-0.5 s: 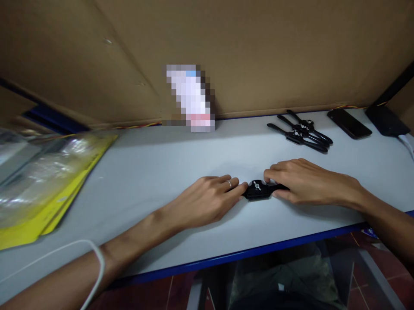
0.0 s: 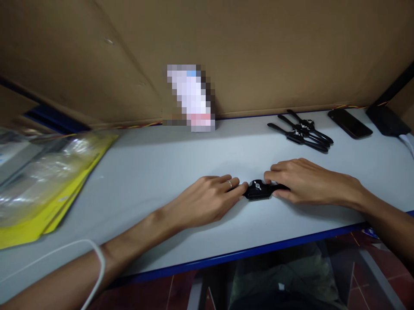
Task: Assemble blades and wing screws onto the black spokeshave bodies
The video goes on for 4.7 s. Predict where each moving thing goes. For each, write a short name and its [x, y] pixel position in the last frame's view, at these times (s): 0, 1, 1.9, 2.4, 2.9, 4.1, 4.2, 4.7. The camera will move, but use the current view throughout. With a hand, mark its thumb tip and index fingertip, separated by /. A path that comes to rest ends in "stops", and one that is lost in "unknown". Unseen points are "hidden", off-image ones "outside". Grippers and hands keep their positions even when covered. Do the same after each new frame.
left hand: [237, 193]/[244, 189] [234, 191]/[244, 189] [241, 195]/[252, 180] [241, 195]/[249, 183] [240, 195]/[246, 187] stops
right hand: [280, 188]/[275, 189] [280, 189]/[271, 189] [280, 188]/[270, 189] [280, 189]/[273, 188] [280, 188]/[271, 188] [267, 180]/[260, 186] [267, 181]/[259, 185] [262, 185]/[261, 187]

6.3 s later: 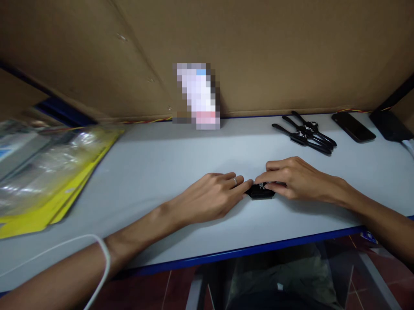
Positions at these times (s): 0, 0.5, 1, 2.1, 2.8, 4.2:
black spokeshave: [261, 191] [261, 191] [261, 193] [259, 193] [258, 193] [258, 180]
left hand: [244, 193]/[248, 186] [244, 193]/[248, 185] [246, 190]/[248, 182] [249, 196]/[242, 186] [249, 195]/[241, 186] [246, 184]/[245, 174]
right hand: [270, 183]/[258, 187] [269, 185]/[257, 184] [267, 191]/[265, 191] [259, 192]/[261, 188] [258, 191]/[262, 188] [257, 190]/[259, 175]

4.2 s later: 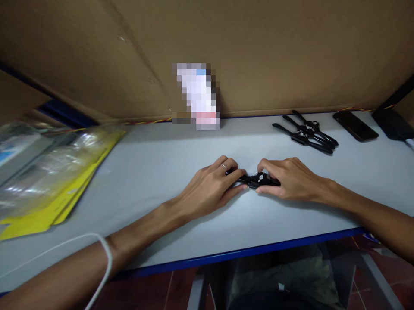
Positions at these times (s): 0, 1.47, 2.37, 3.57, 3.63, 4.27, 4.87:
black spokeshave: [258, 180] [285, 142] stops
black spokeshave body: [312, 126] [321, 126] [296, 135] [260, 191] stops
silver wing screw: hidden [324, 125] hidden [262, 185] stops
left hand: [247, 185]/[246, 174] [240, 179]/[235, 183] [236, 180]/[237, 184] [253, 197]/[241, 191] stops
right hand: [257, 190]/[260, 175] [328, 135]/[333, 137] [305, 147]/[306, 149] [277, 195]/[280, 198] [276, 195]/[280, 197] [279, 189]/[277, 189] [267, 166]/[277, 175]

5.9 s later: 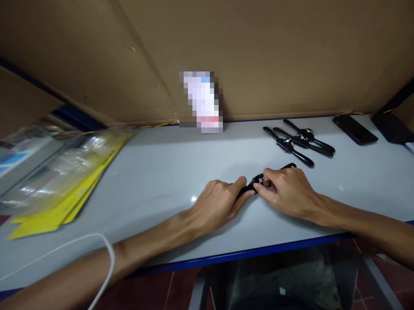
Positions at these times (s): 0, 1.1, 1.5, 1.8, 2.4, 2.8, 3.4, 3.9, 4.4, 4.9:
black spokeshave body: [257, 184] [254, 193] stops
left hand: [252, 190]/[241, 194] [254, 200]/[238, 197] stops
right hand: [257, 183]/[266, 188] [265, 186]/[258, 188] [267, 186]/[258, 189] [261, 191]/[261, 192] stops

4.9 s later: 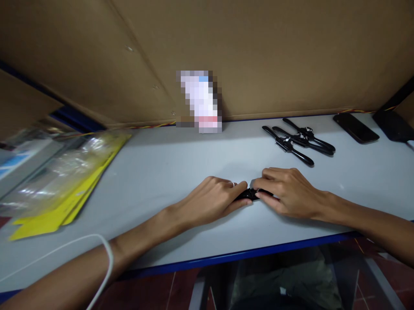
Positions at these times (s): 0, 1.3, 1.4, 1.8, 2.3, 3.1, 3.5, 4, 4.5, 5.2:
black spokeshave body: [252, 195] [253, 194] [251, 195] [252, 194] [255, 191] [267, 186] [266, 186] [268, 186] [263, 185] [266, 186]
gray steel blade: [254, 183] [253, 183] [253, 183] [253, 184] [259, 183] [269, 180] [270, 181] [270, 179] stops
left hand: [252, 201]/[237, 197] [252, 201]/[237, 197] [251, 201]/[237, 197] [251, 200]/[238, 196] [264, 200]/[243, 191] [270, 193]/[256, 192] [270, 190]/[257, 192] [271, 194]/[257, 189] [270, 190]/[255, 190] [270, 192]/[252, 191]
right hand: [259, 192]/[257, 193] [260, 189]/[256, 192] [258, 192]/[257, 194] [259, 191]/[259, 189] [264, 189]/[261, 186] [273, 183]/[276, 187] [273, 186]/[272, 188] [274, 180]/[271, 181] [269, 183]/[273, 191] [276, 182]/[269, 187]

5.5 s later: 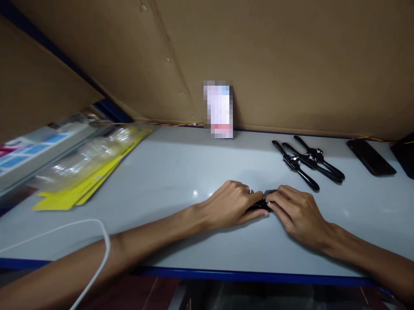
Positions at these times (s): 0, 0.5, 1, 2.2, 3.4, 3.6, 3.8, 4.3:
black spokeshave body: [263, 204] [269, 206] [271, 206] [269, 199] [239, 152] stops
gray steel blade: [269, 194] [268, 197] [268, 197] [281, 185] stops
black blade clamp plate: hidden [276, 197] [278, 197] [290, 182] stops
silver wing screw: hidden [283, 197] [295, 220] [295, 220] [314, 185] [312, 180] hidden hidden
left hand: [268, 212]/[253, 204] [269, 213]/[251, 206] [268, 214]/[251, 206] [263, 207]/[244, 197] [232, 158]/[222, 158] [230, 157]/[223, 157] [229, 157]/[224, 157] [225, 156]/[226, 156]
right hand: [273, 201]/[268, 207] [272, 200]/[279, 197] [272, 199]/[273, 197] [291, 172]/[290, 173] [315, 179]/[311, 179] [312, 171]/[307, 168] [308, 171]/[305, 170] [309, 173]/[306, 172]

